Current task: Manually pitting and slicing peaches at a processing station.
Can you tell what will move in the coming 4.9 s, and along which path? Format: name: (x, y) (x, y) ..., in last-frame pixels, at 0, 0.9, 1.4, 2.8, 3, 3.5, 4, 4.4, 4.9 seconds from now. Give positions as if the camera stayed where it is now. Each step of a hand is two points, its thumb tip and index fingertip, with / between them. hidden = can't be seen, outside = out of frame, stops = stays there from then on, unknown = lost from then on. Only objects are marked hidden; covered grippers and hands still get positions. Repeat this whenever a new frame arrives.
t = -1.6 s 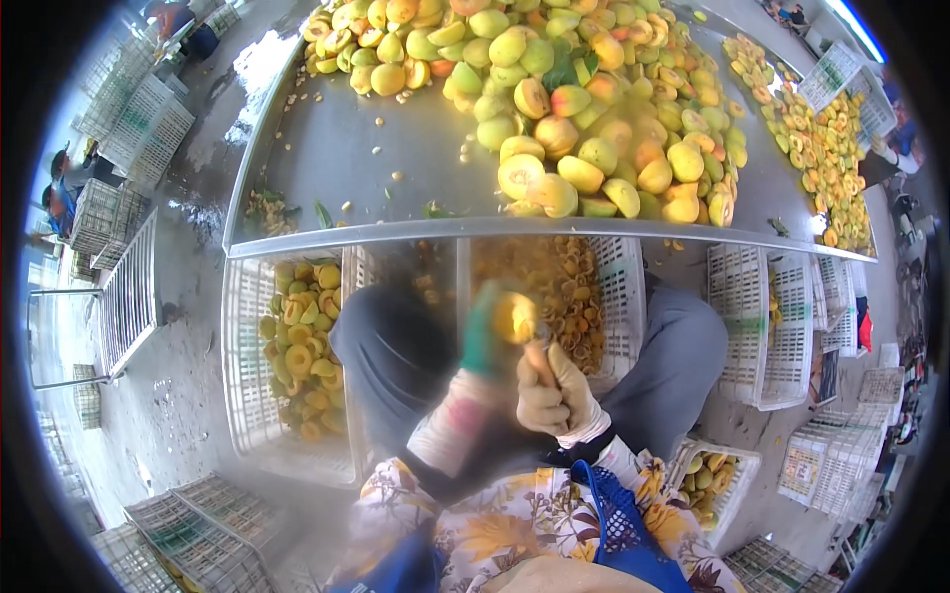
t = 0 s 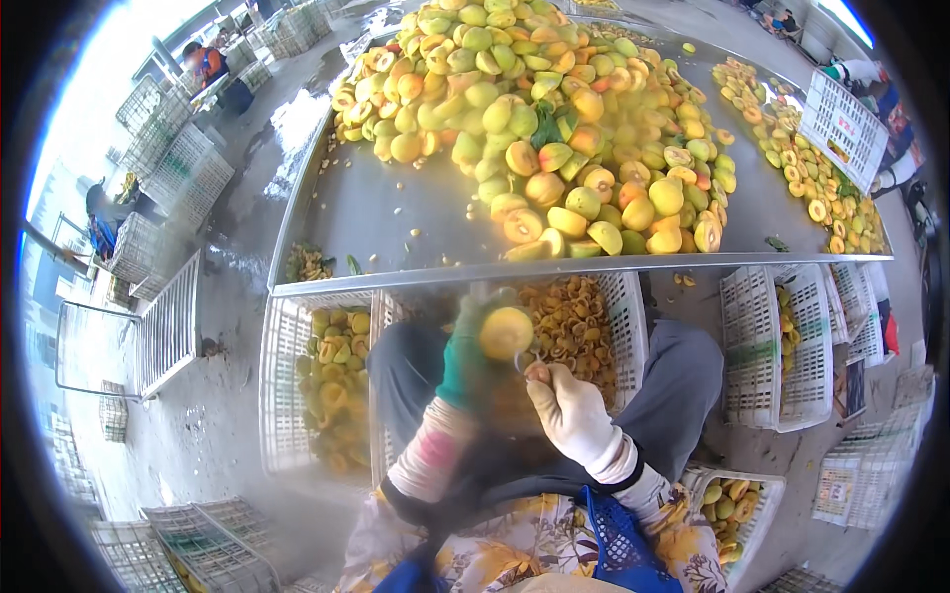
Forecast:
pitting knife with wooden handle: (533, 369) (504, 357) (572, 333) (522, 292) (517, 294) (518, 309) (519, 319) (531, 335) (511, 361)
peach half: (506, 334) (494, 335) (489, 319) hidden hidden hidden hidden hidden hidden
peach half: hidden hidden hidden (485, 272) (492, 271) (511, 280) (515, 292) (523, 304) (514, 336)
left hand: (464, 297)/(505, 294) (491, 315)/(496, 316) (454, 295)/(484, 296) (433, 217)/(487, 229) (474, 240)/(486, 239) (516, 261)/(516, 248) (525, 265)/(530, 265) (525, 280)/(524, 274) (528, 317)/(534, 314)
right hand: (537, 377)/(543, 374) (503, 356)/(499, 382) (571, 343)/(573, 320) (518, 307)/(537, 305) (517, 305)/(520, 295) (515, 309)/(510, 341) (520, 316)/(518, 353) (523, 325)/(521, 359) (514, 354)/(522, 387)

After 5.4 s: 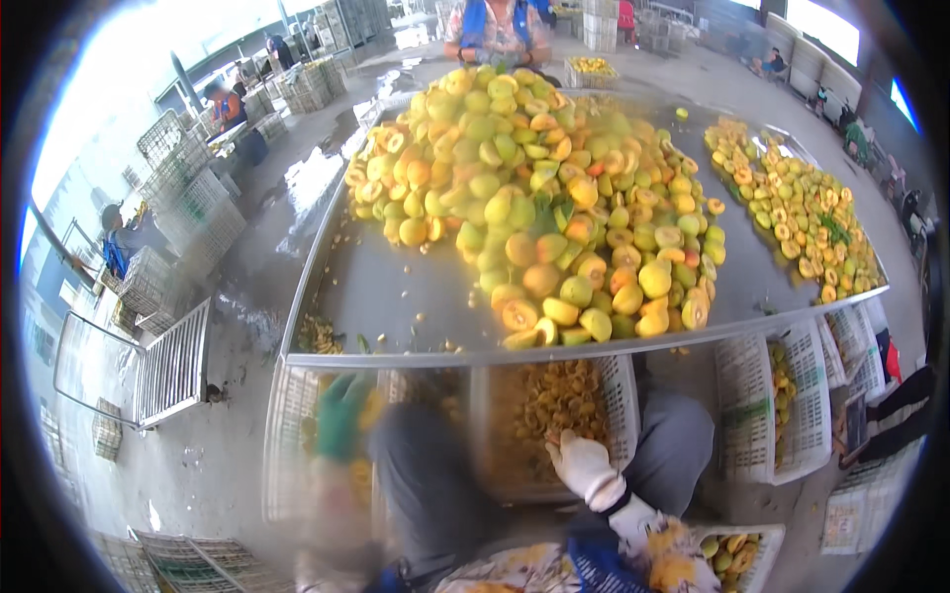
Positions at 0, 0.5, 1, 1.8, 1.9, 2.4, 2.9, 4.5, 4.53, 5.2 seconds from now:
pitting knife with wooden handle: (552, 440) (612, 279) (604, 196) (447, 262) (436, 262) (644, 271) (565, 215) (530, 433) (528, 435) (532, 457)
large heap of peach halves: (537, 200) (537, 200) (538, 203) (516, 206) (518, 206) (519, 209) (510, 209) (502, 251) stops
left hand: (373, 394)/(372, 380) (473, 235)/(464, 227) (480, 219)/(469, 209) (381, 288)/(372, 286) (369, 298)/(356, 293) (398, 288)/(381, 277) (409, 328)/(394, 308) (509, 397)/(509, 388) (510, 398)/(508, 387) (531, 404)/(537, 409)
right hand: (547, 448)/(558, 444) (611, 301)/(615, 294) (590, 185)/(597, 211) (450, 267)/(452, 248) (438, 269)/(439, 248) (630, 278)/(626, 281) (564, 228)/(572, 211) (520, 442)/(531, 443) (518, 442)/(528, 443) (533, 441)/(532, 470)

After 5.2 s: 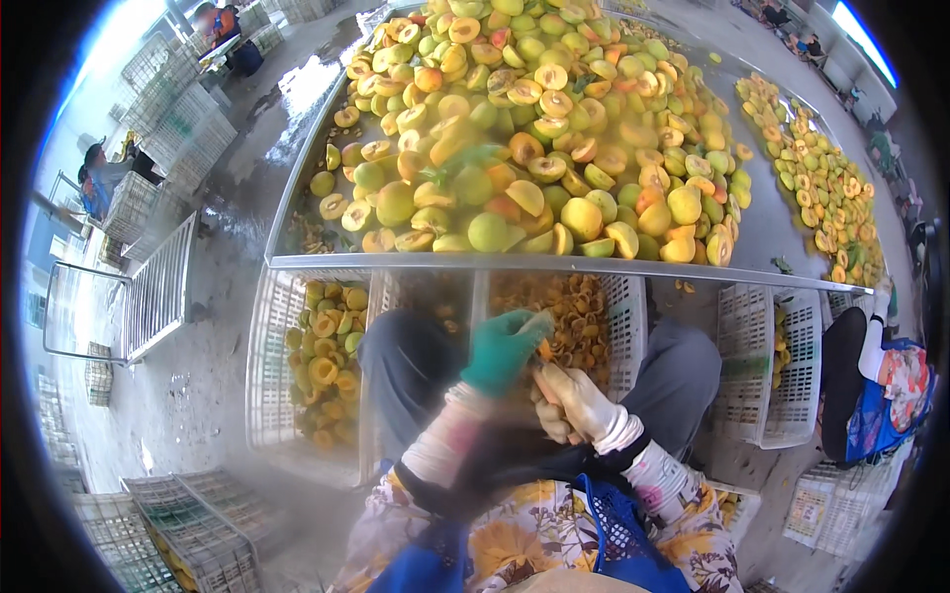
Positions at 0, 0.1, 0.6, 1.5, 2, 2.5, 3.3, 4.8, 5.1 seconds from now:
pitting knife with wooden handle: (543, 381) (542, 386) (540, 359) (535, 374) (562, 353) (544, 352) (575, 303) (526, 380) (543, 382)
peach half: (540, 344) (542, 351) (426, 315) hidden hidden hidden hidden hidden hidden
left hand: (546, 320)/(550, 326) (556, 331)/(553, 339) (404, 281)/(421, 281) (353, 146)/(357, 152) (434, 159)/(419, 144) (447, 181)/(430, 165) (529, 315)/(526, 287) (533, 308)/(539, 314) (507, 281)/(525, 282)
right hand: (546, 363)/(541, 396) (548, 364)/(540, 400) (546, 370)/(540, 384) (531, 381)/(536, 386) (559, 355)/(557, 372) (543, 355)/(538, 364) (553, 315)/(551, 317) (535, 363)/(520, 401) (557, 371)/(539, 405)

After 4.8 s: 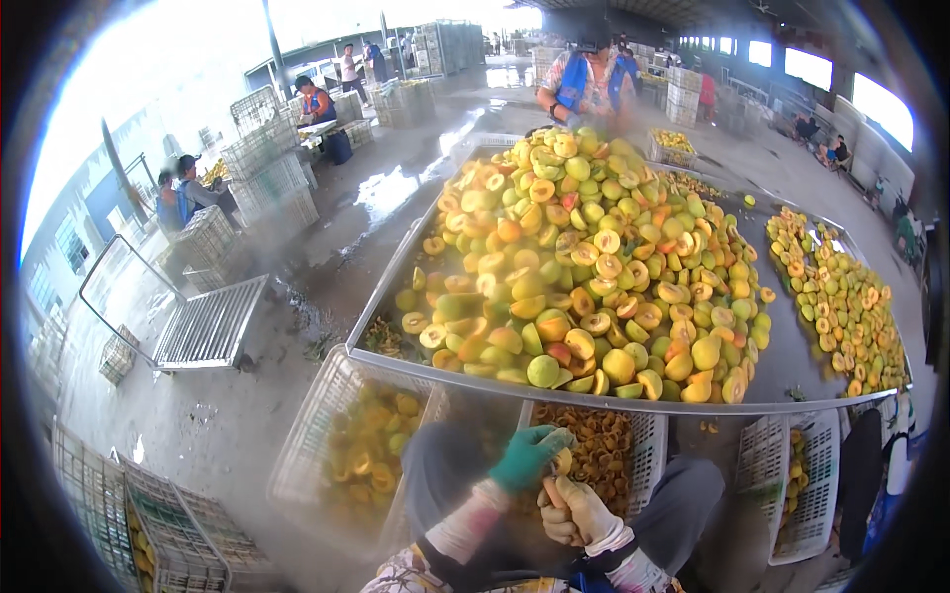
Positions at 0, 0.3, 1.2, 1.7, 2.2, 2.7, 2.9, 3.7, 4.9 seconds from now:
pitting knife with wooden handle: (554, 486) (567, 487) (573, 493) (561, 457) (552, 461) (551, 478) (563, 475) (561, 497) (538, 458)
peach half: hidden hidden hidden (530, 417) (547, 439) (559, 452) (562, 436) hidden hidden
left hand: (567, 433)/(571, 439) (550, 409)/(564, 412) (446, 320)/(449, 308) (506, 377)/(539, 390) (545, 404)/(557, 422) (566, 426)/(574, 433) (544, 410)/(553, 412) (419, 329)/(409, 317) (521, 412)/(535, 420)
right hand: (563, 474)/(546, 503) (580, 479)/(561, 505) (567, 491)/(574, 501) (559, 468)/(564, 463) (548, 464)/(550, 466) (557, 466)/(547, 494) (581, 468)/(549, 496) (553, 500)/(568, 502) (532, 466)/(538, 466)

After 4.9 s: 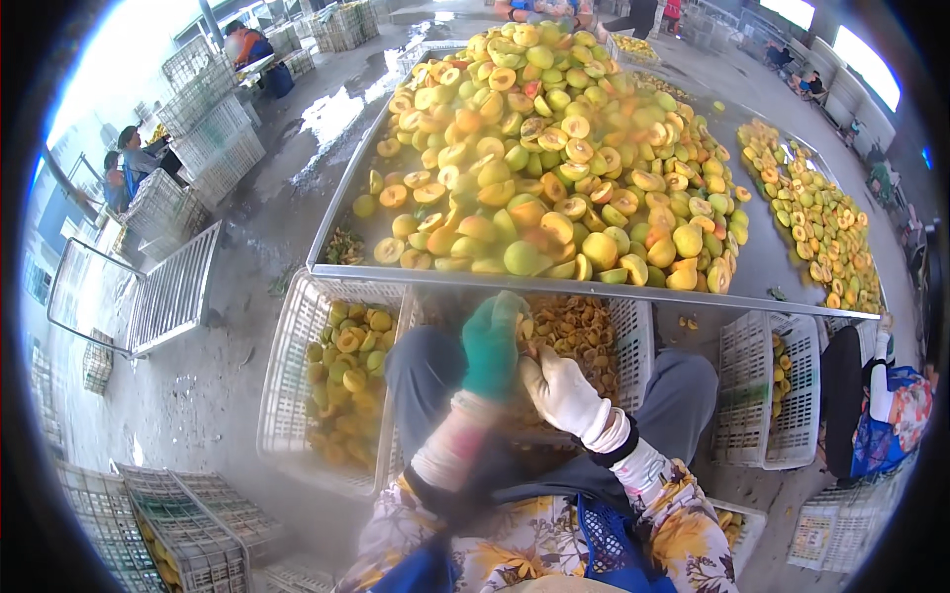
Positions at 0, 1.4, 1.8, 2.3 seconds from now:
pitting knife with wooden handle: (531, 353) (527, 374) (516, 374) (531, 376)
left hand: (507, 301)/(523, 309) (521, 315)/(531, 328) (518, 321)/(526, 335) (531, 328)/(540, 347)
right hand: (526, 362)/(532, 362) (525, 363)/(523, 392) (519, 368)/(519, 398) (536, 371)/(534, 405)

